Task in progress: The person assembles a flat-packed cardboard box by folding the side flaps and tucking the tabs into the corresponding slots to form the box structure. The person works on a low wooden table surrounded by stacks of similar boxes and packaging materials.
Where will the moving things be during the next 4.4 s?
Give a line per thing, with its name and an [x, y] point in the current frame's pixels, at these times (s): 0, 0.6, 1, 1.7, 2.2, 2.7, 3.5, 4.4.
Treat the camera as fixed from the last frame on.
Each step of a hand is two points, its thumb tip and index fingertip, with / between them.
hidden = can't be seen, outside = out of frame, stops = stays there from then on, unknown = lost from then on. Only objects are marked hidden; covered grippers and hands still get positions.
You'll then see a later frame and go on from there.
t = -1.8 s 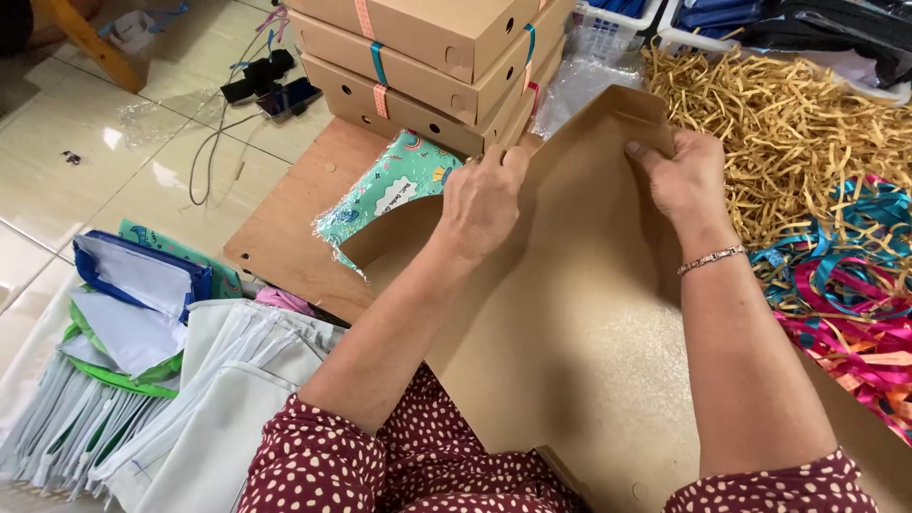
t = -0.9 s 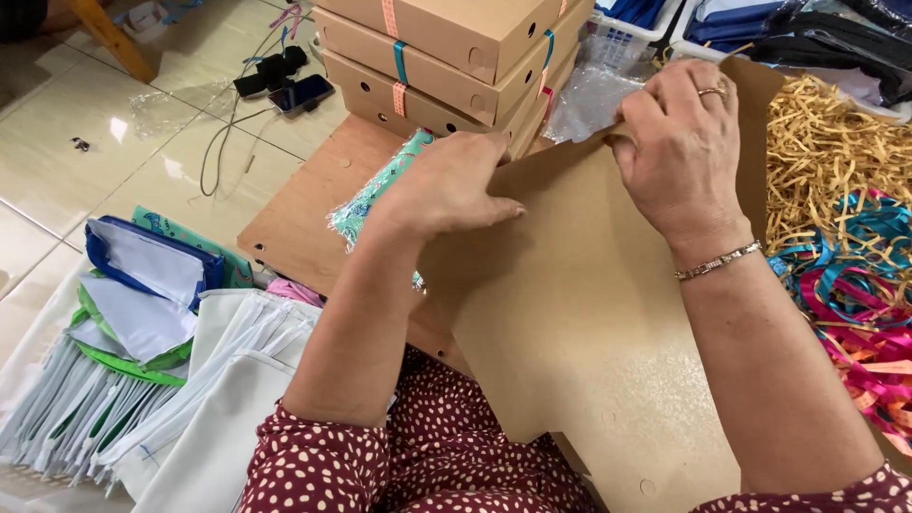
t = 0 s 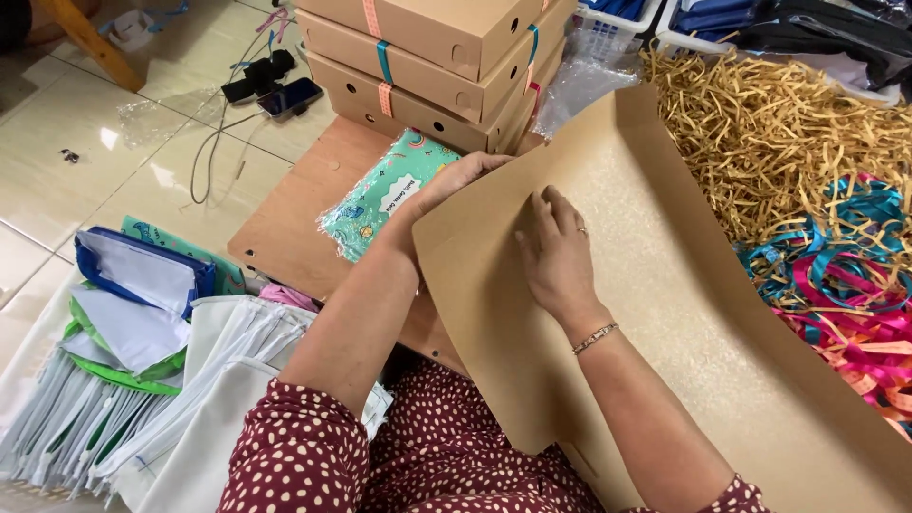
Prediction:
unfolded brown cardboard box blank: [656, 342] [647, 336] [679, 322] [708, 308] [745, 347] [727, 349] [705, 340] [724, 355]
left hand: [514, 160]/[525, 171] [467, 203]/[484, 192] [488, 153]/[484, 147] [477, 125]/[489, 108] [487, 248]/[483, 225] [509, 223]/[486, 216] [514, 200]/[502, 193] [538, 194]/[520, 203]
right hand: [519, 238]/[534, 195] [515, 239]/[529, 199] [602, 257]/[614, 223] [668, 422]/[672, 383] [755, 490]/[738, 463] [595, 286]/[597, 253] [528, 226]/[535, 196] [534, 221]/[545, 199]

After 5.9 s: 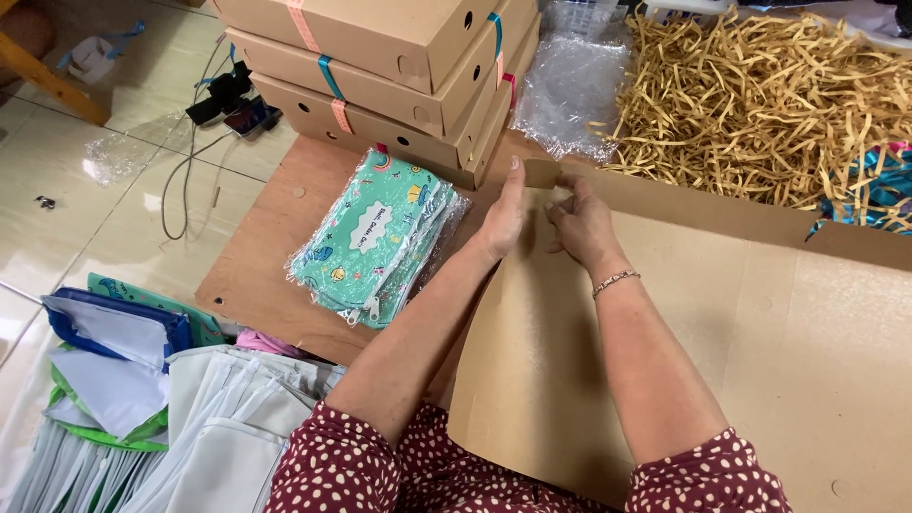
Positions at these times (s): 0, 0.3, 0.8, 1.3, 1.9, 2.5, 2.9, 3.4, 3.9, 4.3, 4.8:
unfolded brown cardboard box blank: [741, 363] [735, 359] [740, 352] [739, 366] [734, 385] [741, 381] [733, 383] [732, 378] [736, 370] [734, 358] [736, 373]
left hand: [526, 152]/[537, 150] [549, 187]/[519, 163] [509, 189]/[501, 172] [515, 185]/[513, 172] [544, 211]/[524, 182] [565, 241]/[532, 204] [504, 235]/[487, 203] [519, 272]/[513, 218] [522, 276]/[515, 226] [517, 264]/[506, 215] [511, 294]/[510, 233]
right hand: [552, 204]/[561, 179] [534, 190]/[552, 156] [517, 200]/[521, 173] [508, 259]/[512, 220] [494, 344]/[491, 299] [516, 391]/[514, 385] [542, 259]/[528, 227] [531, 223]/[533, 218] [516, 213]/[520, 192] [520, 205]/[518, 195] [521, 201]/[525, 181]

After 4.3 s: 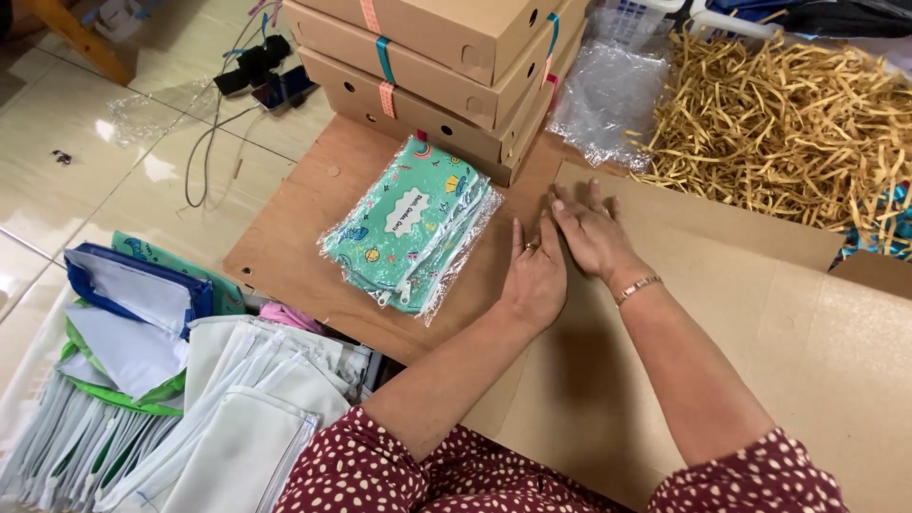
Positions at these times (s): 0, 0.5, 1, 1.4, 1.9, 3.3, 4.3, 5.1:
unfolded brown cardboard box blank: [762, 378] [761, 392] [757, 399] [761, 395] [750, 390] [737, 395] [742, 400] [746, 400]
left hand: [547, 263]/[543, 212] [537, 293]/[543, 232] [528, 265]/[518, 262] [547, 252]/[536, 249] [529, 246]/[523, 251] [497, 344]/[475, 359] [475, 383]/[441, 377] [532, 363]/[515, 300]
right hand: [558, 204]/[553, 194] [557, 201]/[561, 181] [567, 233]/[576, 209] [569, 235]/[580, 208] [550, 242]/[559, 212] stops

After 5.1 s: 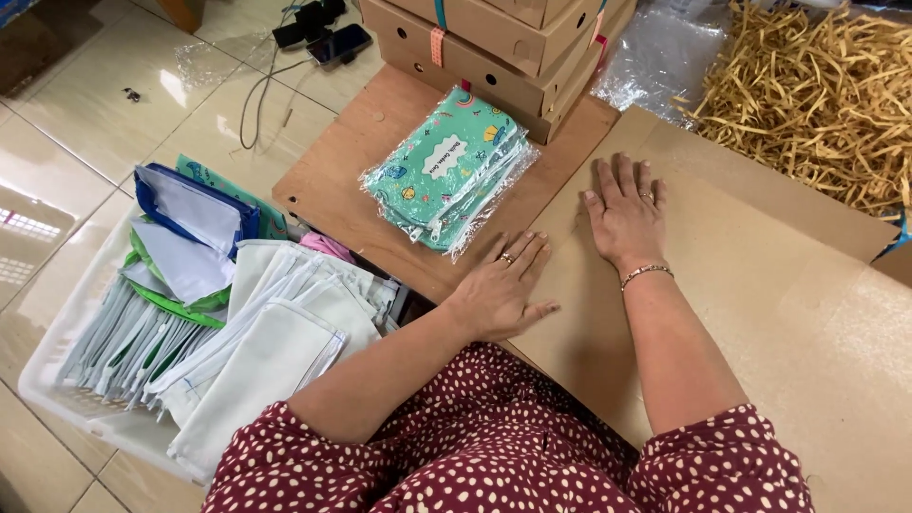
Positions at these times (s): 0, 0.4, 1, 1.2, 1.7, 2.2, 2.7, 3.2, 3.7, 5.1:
unfolded brown cardboard box blank: [770, 363] [765, 361] [772, 373] [774, 369] [790, 340] [767, 310] [768, 329] [787, 314] [766, 307] [777, 332]
left hand: [556, 307]/[545, 247] [537, 328]/[520, 278] [589, 244]/[573, 196] [582, 247]/[580, 197] [550, 188]/[544, 189] [587, 150]/[589, 133] [550, 171]/[537, 173] [552, 174]/[589, 141] [632, 354]/[641, 305] [558, 236]/[542, 203]
right hand: [586, 193]/[602, 165] [584, 193]/[599, 165] [590, 193]/[606, 162] [590, 194]/[607, 160] [738, 290]/[741, 270] [691, 333]/[723, 297] [713, 341]/[747, 308] [701, 309]/[733, 279] [709, 294]/[741, 269] [605, 356]/[600, 340]

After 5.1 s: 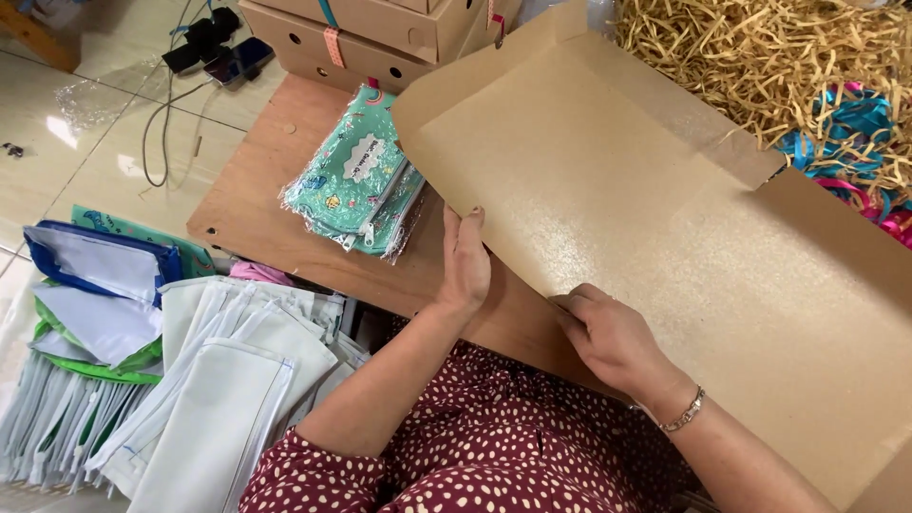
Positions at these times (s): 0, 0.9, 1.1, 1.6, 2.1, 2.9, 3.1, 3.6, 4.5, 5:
unfolded brown cardboard box blank: [698, 264] [694, 256] [698, 253] [706, 251] [711, 250] [710, 248] [711, 249] [716, 253] [706, 247] [706, 242]
left hand: [488, 212]/[470, 184] [482, 231]/[457, 192] [502, 247]/[481, 203] [543, 248]/[508, 199] [549, 251]/[519, 199] [539, 253]/[505, 220] [538, 249]/[507, 220] [537, 249]/[501, 195] [526, 247]/[496, 208] [515, 201]/[468, 169]
right hand: [556, 320]/[551, 306] [537, 280]/[542, 283] [545, 277]/[548, 290] [557, 280]/[568, 286] [561, 274]/[560, 254] [570, 286]/[578, 261] [569, 283]/[587, 262] [570, 286]/[600, 274] stops

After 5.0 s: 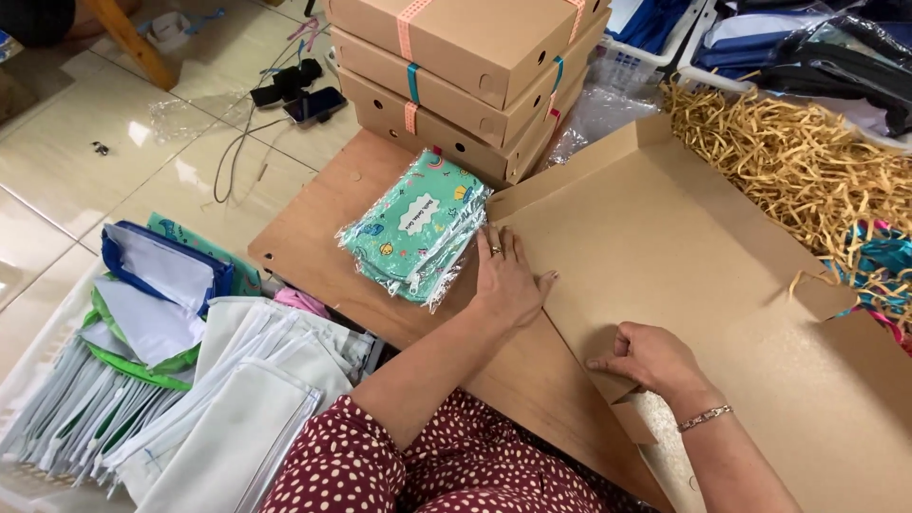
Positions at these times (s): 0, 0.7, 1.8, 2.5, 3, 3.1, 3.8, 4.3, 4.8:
left hand: [556, 276]/[513, 239] [546, 283]/[513, 238] [583, 346]/[554, 291] [587, 361]/[555, 309] [586, 366]/[560, 320] [586, 365]/[560, 320] [553, 280]/[507, 241] [575, 345]/[527, 259] [518, 273]/[504, 264]
right hand: [594, 364]/[622, 358] [589, 363]/[629, 364] [600, 359]/[627, 360] [615, 389]/[634, 369] [598, 392]/[638, 381] [595, 390]/[638, 379] [600, 386]/[633, 373] [602, 386]/[634, 372] [610, 390]/[630, 374]

